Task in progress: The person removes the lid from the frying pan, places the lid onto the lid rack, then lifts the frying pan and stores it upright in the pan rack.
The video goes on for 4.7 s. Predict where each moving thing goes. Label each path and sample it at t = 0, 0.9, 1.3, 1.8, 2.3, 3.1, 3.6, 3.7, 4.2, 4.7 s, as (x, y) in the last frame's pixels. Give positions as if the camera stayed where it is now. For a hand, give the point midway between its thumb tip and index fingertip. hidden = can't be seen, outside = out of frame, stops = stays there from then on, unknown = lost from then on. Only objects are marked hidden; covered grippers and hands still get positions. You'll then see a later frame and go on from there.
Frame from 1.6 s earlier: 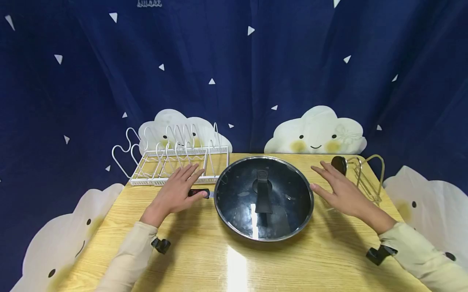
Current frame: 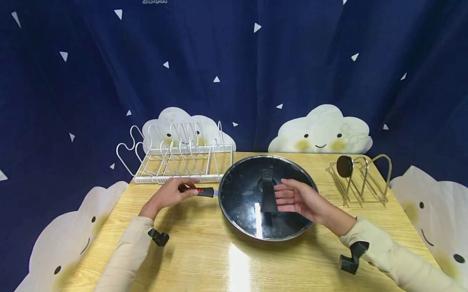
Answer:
glass lid with black handle: (268, 195) (268, 195) (268, 195) (268, 195) (269, 195) (271, 191) (278, 186) (280, 185) (288, 180) (295, 179)
right hand: (280, 184) (263, 182) (259, 185) (261, 186) (262, 186) (266, 184) (272, 180) (275, 180) (283, 177) (291, 178)

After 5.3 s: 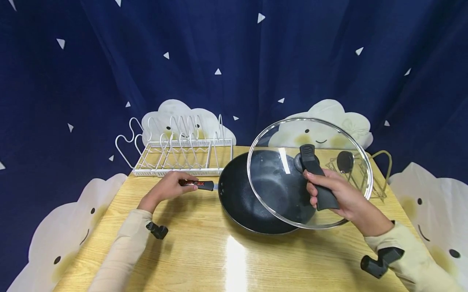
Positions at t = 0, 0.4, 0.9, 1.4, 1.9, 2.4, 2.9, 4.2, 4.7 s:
glass lid with black handle: (309, 171) (326, 171) (349, 168) (366, 169) (381, 168) (396, 166) (404, 167) (404, 170) (413, 168)
left hand: (200, 184) (200, 184) (200, 184) (202, 178) (241, 160) (277, 152) (299, 147) (343, 156) (353, 159)
right hand: (309, 176) (327, 180) (350, 184) (365, 188) (379, 189) (391, 188) (399, 188) (399, 191) (402, 191)

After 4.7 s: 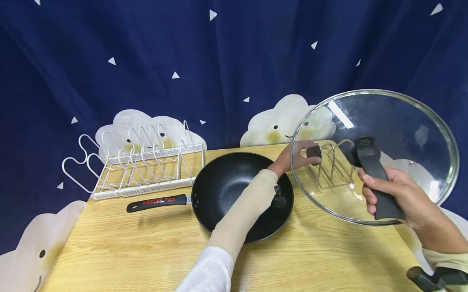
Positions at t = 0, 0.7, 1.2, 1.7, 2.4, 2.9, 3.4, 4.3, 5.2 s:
glass lid with black handle: (374, 157) (384, 151) (386, 144) (393, 138) (402, 129) (395, 125) (380, 129) (358, 141) (347, 141)
right hand: (366, 180) (366, 177) (363, 170) (359, 169) (353, 158) (343, 153) (333, 154) (322, 163) (316, 161)

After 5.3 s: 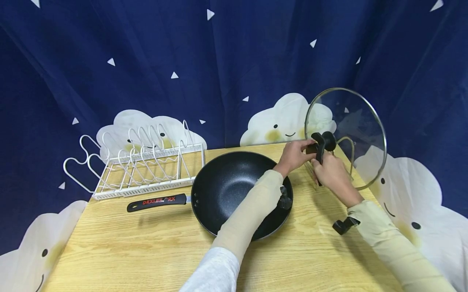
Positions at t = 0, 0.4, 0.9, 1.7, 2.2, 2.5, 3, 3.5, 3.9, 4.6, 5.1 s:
left hand: (319, 148) (318, 148) (317, 149) (314, 148) (304, 149) (294, 151) (260, 166) (213, 180) (186, 189) (167, 195) (167, 197)
right hand: (315, 160) (313, 161) (312, 161) (309, 162) (309, 162) (315, 158) (311, 161) (299, 168) (296, 177) (293, 185) (292, 183)

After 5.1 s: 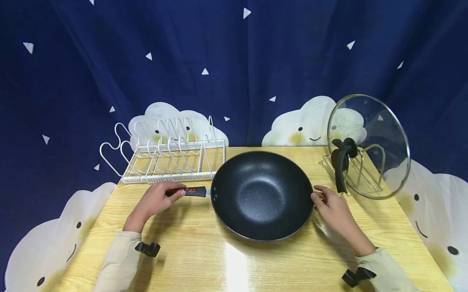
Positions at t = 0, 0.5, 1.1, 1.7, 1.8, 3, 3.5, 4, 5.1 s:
black frying pan: (262, 195) (262, 195) (265, 192) (265, 188) (265, 188) (265, 180) (265, 177) (266, 173) (266, 169)
left hand: (188, 189) (188, 191) (191, 195) (193, 202) (194, 202) (202, 210) (209, 214) (220, 219) (246, 229)
right hand: (314, 189) (313, 189) (314, 181) (311, 172) (311, 171) (303, 156) (298, 149) (293, 144) (282, 136)

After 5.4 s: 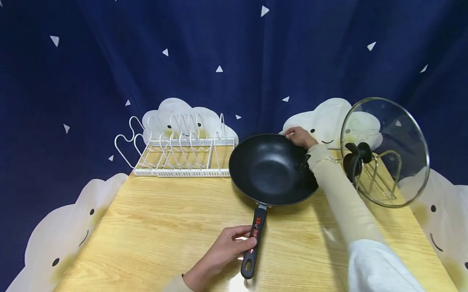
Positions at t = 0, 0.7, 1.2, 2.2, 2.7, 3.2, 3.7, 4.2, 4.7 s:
left hand: (261, 234) (271, 237) (271, 237) (277, 255) (277, 256) (277, 256) (278, 257) (280, 258) (284, 256)
right hand: (288, 135) (284, 133) (283, 130) (283, 176) (279, 216) (264, 208) (263, 208) (264, 213) (267, 213)

